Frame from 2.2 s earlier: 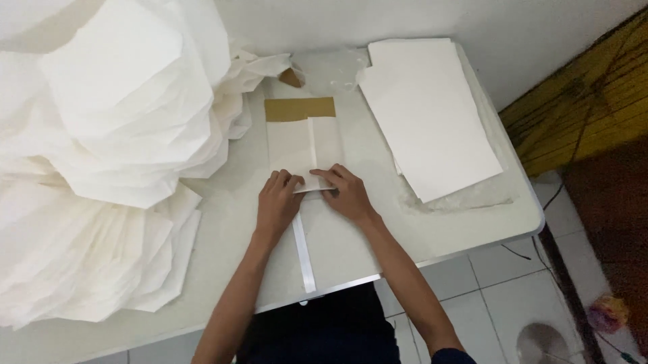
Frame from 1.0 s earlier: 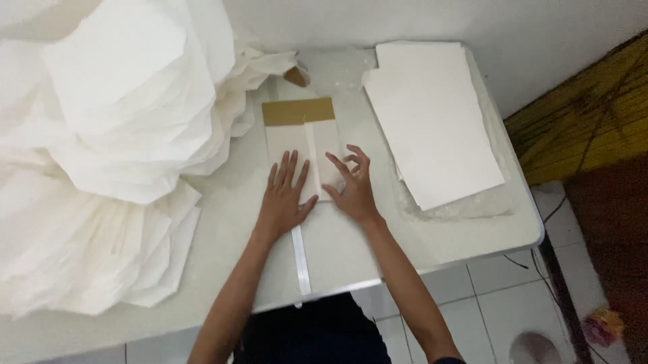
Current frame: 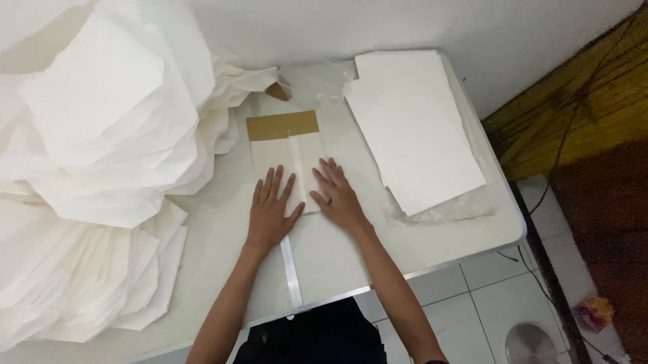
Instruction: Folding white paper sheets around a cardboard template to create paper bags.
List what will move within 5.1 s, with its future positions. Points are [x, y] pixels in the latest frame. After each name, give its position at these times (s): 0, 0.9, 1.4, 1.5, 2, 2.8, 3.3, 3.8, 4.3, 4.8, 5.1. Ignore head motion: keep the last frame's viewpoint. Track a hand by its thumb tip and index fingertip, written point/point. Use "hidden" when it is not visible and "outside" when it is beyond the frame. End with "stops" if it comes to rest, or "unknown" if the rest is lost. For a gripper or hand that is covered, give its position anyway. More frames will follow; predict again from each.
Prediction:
left hand: [304, 203]/[295, 175] [299, 168]/[290, 146] [298, 166]/[285, 147] [297, 167]/[282, 148] [295, 166]/[280, 146] [260, 168]/[241, 153] [293, 181]/[289, 157] [292, 179]/[286, 156] [292, 179]/[284, 156] [295, 178]/[292, 155] [294, 178]/[291, 155]
right hand: [310, 192]/[311, 171] [311, 197]/[307, 176] [313, 197]/[309, 177] [314, 195]/[309, 177] [315, 195]/[309, 177] [294, 177]/[287, 158] [310, 176]/[295, 151] [304, 178]/[294, 160] [303, 179]/[295, 162] [304, 182]/[294, 156] [304, 183]/[293, 155]

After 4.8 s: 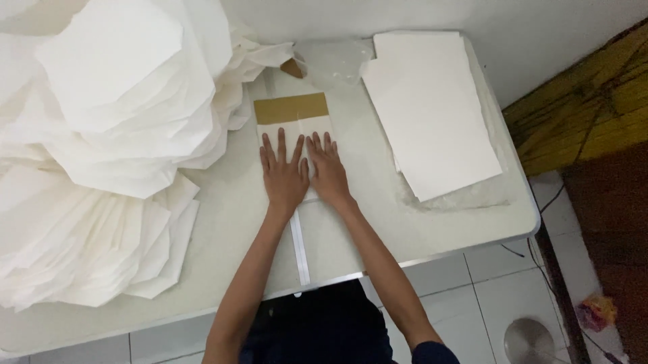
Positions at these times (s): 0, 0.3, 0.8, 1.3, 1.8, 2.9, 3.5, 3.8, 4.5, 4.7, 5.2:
white paper bag: [300, 160] [299, 160] [299, 159] [296, 164] [297, 172] [313, 141] [307, 141] [334, 136] [365, 103] [391, 102] [350, 94]
yellow-brown cardboard template: [292, 108] [290, 108] [290, 108] [289, 109] [284, 122] [257, 130] [256, 128] [244, 99] [307, 173] [313, 173] [314, 176]
left hand: [305, 159]/[303, 135] [305, 159]/[302, 136] [304, 161]/[301, 135] [285, 158]/[265, 135] [252, 147]/[240, 136] [254, 136]/[247, 128] [236, 139]/[228, 131] [186, 123]/[173, 113] [291, 132]/[269, 119] [294, 129]/[276, 110] [293, 139]/[285, 122]
right hand: [314, 164]/[306, 137] [315, 165]/[305, 136] [313, 166]/[302, 138] [313, 163]/[298, 143] [313, 173]/[299, 163] [352, 145]/[362, 136] [339, 153]/[343, 144] [358, 150]/[358, 152] [377, 136]/[387, 130] [389, 138]/[396, 133] [361, 143]/[375, 133]

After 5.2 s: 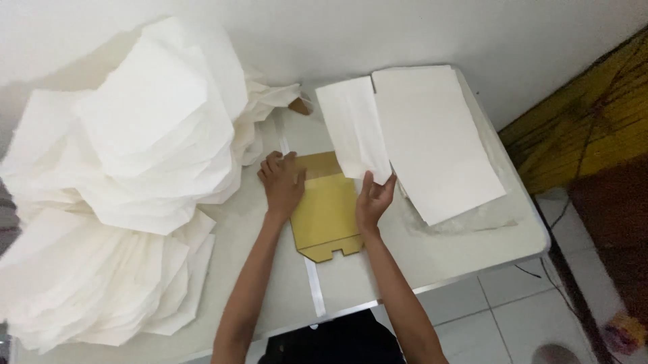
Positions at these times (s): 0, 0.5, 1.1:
white paper bag: [355, 128] [165, 33] [159, 67]
left hand: [302, 170]/[295, 155] [297, 170]/[286, 158] [288, 172]/[284, 159]
right hand: [367, 172]/[380, 163] [197, 124]/[195, 100] [244, 146]/[237, 131]

